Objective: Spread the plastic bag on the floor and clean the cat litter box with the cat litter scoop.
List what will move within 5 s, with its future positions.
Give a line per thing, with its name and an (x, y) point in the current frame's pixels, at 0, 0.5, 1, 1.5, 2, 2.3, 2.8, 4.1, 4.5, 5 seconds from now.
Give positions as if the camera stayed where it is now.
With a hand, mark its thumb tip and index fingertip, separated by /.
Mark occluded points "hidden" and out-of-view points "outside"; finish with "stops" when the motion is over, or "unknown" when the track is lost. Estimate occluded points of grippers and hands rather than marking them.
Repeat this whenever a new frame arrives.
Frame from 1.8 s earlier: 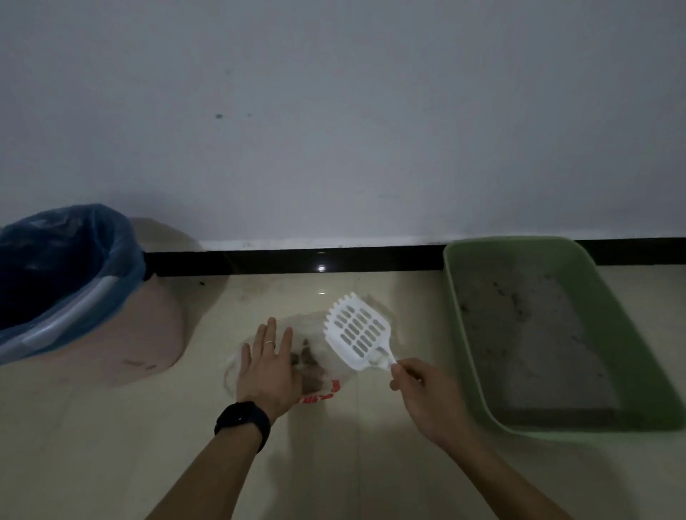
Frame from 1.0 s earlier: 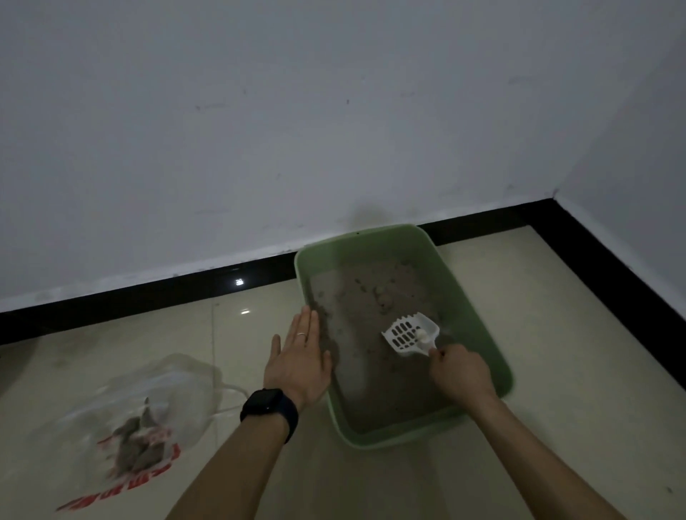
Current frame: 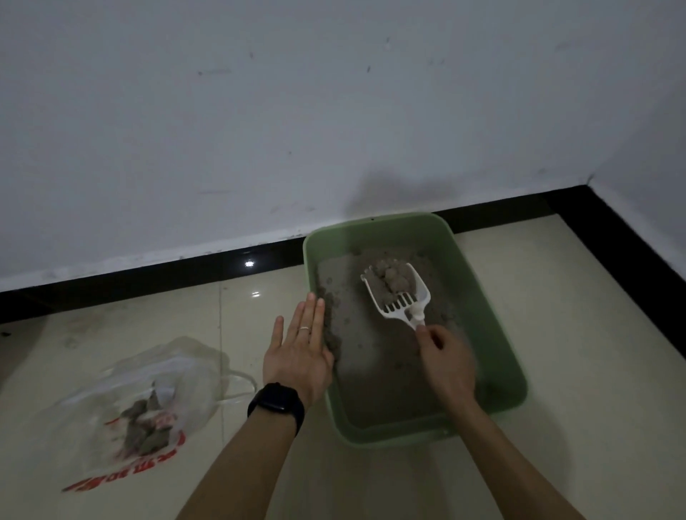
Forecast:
white plastic litter scoop: (402, 300) (403, 321) (401, 347) (204, 384) (128, 426) (81, 448) (149, 402) (359, 364) (340, 334) (372, 325)
left hand: (324, 337)/(316, 296) (336, 376)/(319, 334) (319, 386)/(314, 343) (67, 436)/(43, 388) (14, 499)/(26, 412) (1, 509)/outside (96, 450)/(60, 385) (321, 381)/(299, 337) (317, 393)/(297, 343) (317, 384)/(296, 342)
right hand: (422, 325)/(416, 343) (429, 354)/(422, 372) (426, 383)/(420, 409) (247, 402)/(241, 430) (159, 438)/(175, 431) (158, 447)/(160, 438) (184, 423)/(190, 422) (374, 379)/(377, 395) (344, 344)/(343, 364) (390, 352)/(385, 372)

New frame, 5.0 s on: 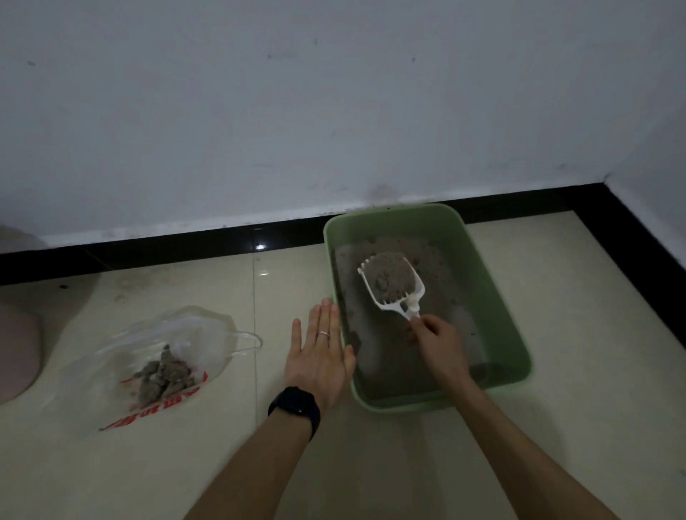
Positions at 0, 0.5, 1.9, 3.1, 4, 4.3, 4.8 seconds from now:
white plastic litter scoop: (398, 293) (396, 301) (163, 358) (451, 355) (394, 291) (379, 278) (368, 264)
left hand: (348, 339)/(330, 302) (352, 341)/(332, 303) (98, 400)/(66, 353) (350, 325)/(330, 286) (354, 294)/(329, 254) (350, 306)/(334, 254) (357, 304)/(330, 253)
right hand: (413, 317)/(408, 334) (416, 331)/(414, 351) (192, 368)/(201, 367) (467, 356)/(490, 391) (404, 300)/(402, 313) (386, 288)/(382, 299) (379, 283)/(370, 292)

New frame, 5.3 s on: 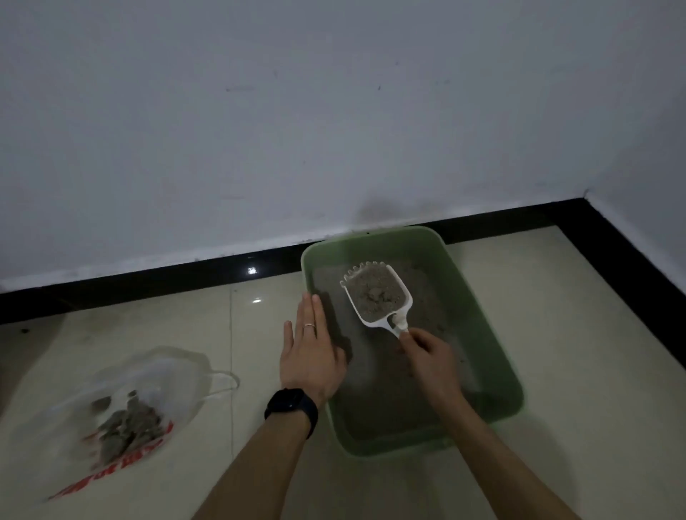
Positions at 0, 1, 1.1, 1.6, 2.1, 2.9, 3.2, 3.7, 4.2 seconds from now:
white plastic litter scoop: (383, 303) (405, 359) (397, 361) (275, 341) (127, 409) (140, 379) (233, 338) (430, 396) (366, 379)
left hand: (336, 340)/(308, 294) (332, 398)/(311, 354) (331, 398)/(312, 354) (145, 385)/(132, 344) (43, 466)/(6, 409) (77, 455)/(35, 402) (119, 416)/(93, 369) (326, 366)/(303, 327) (325, 380)/(299, 335)
right hand: (402, 332)/(396, 342) (422, 397)/(413, 405) (422, 396)/(413, 402) (309, 373)/(300, 392) (164, 419)/(167, 431) (180, 395)/(175, 382) (257, 367)/(251, 372) (456, 406)/(462, 428) (383, 392)/(390, 404)

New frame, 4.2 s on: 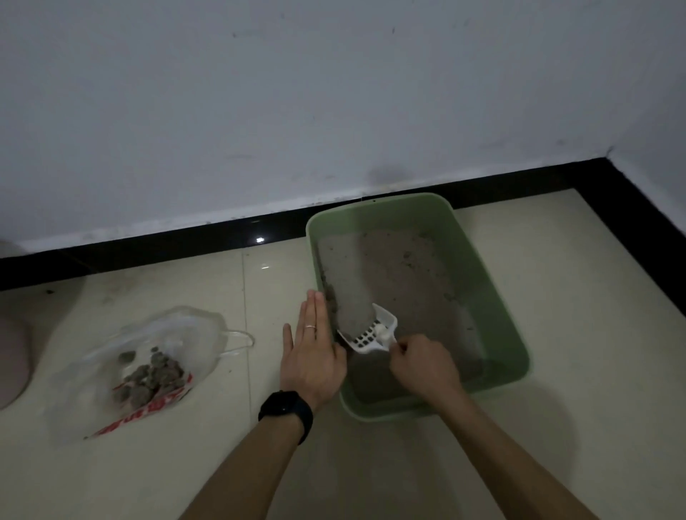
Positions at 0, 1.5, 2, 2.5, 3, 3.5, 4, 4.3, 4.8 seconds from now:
white plastic litter scoop: (376, 336) (401, 288) (379, 296) (186, 325) (137, 357) (169, 341) (372, 301) (382, 327) (356, 293)
left hand: (337, 335)/(311, 292) (335, 338)/(313, 293) (312, 330)/(303, 292) (73, 390)/(40, 352) (76, 417)/(39, 370) (120, 396)/(88, 349) (251, 326)/(233, 291) (321, 312)/(305, 284) (326, 316)/(315, 281)
right hand: (393, 347)/(399, 359) (422, 317)/(415, 327) (401, 325)/(397, 341) (222, 340)/(215, 341) (176, 369)/(171, 355) (199, 358)/(196, 348) (394, 323)/(391, 328) (407, 340)/(403, 355) (365, 309)/(362, 329)

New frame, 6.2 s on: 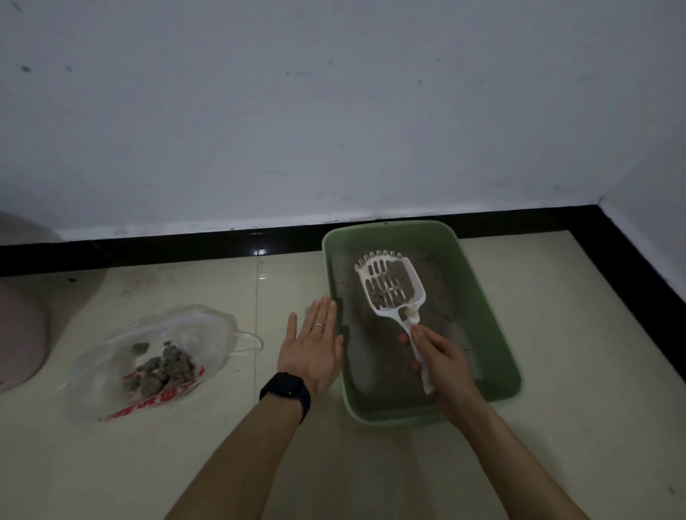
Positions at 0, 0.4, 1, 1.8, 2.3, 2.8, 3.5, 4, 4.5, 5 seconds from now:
white plastic litter scoop: (397, 297) (394, 313) (395, 310) (166, 343) (154, 348) (193, 320) (469, 348) (450, 325) (424, 279) (415, 275)
left hand: (337, 330)/(329, 297) (340, 337)/(330, 304) (335, 338)/(330, 305) (77, 393)/(56, 345) (84, 384)/(72, 341) (132, 373)/(119, 338) (345, 334)/(329, 293) (370, 326)/(333, 275) (347, 302)/(332, 270) (345, 307)/(331, 271)
right hand: (414, 326)/(399, 336) (415, 340)/(401, 351) (414, 340)/(399, 349) (191, 360)/(185, 355) (190, 361)/(183, 359) (218, 342)/(209, 334) (483, 366)/(486, 390) (463, 340)/(461, 343) (433, 288)/(435, 281) (420, 288)/(420, 282)

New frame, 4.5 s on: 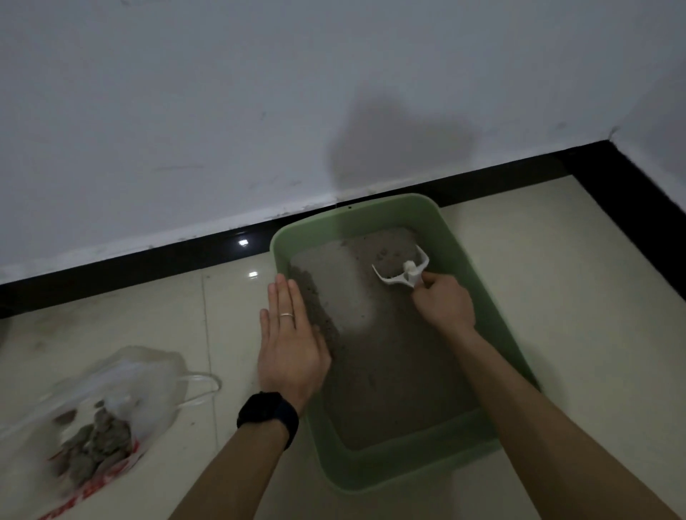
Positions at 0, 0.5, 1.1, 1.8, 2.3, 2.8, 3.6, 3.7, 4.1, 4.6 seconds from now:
white plastic litter scoop: (407, 271) (396, 268) (395, 291) (359, 330) (105, 402) (39, 439) (384, 365) (400, 377) (372, 419) (430, 417)
left hand: (312, 324)/(286, 284) (312, 328)/(285, 285) (323, 346)/(291, 301) (256, 394)/(240, 342) outside outside (248, 406)/(227, 355) (290, 399)/(269, 347) (304, 404)/(285, 345) (306, 400)/(289, 344)
right hand: (420, 283)/(422, 270) (403, 284)/(404, 275) (415, 331)/(423, 309) (384, 373)/(390, 342) (157, 425)/(142, 388) (115, 460)/(65, 434) (414, 391)/(412, 378) (432, 402)/(426, 389) (412, 431)/(424, 454) (460, 412)/(475, 400)

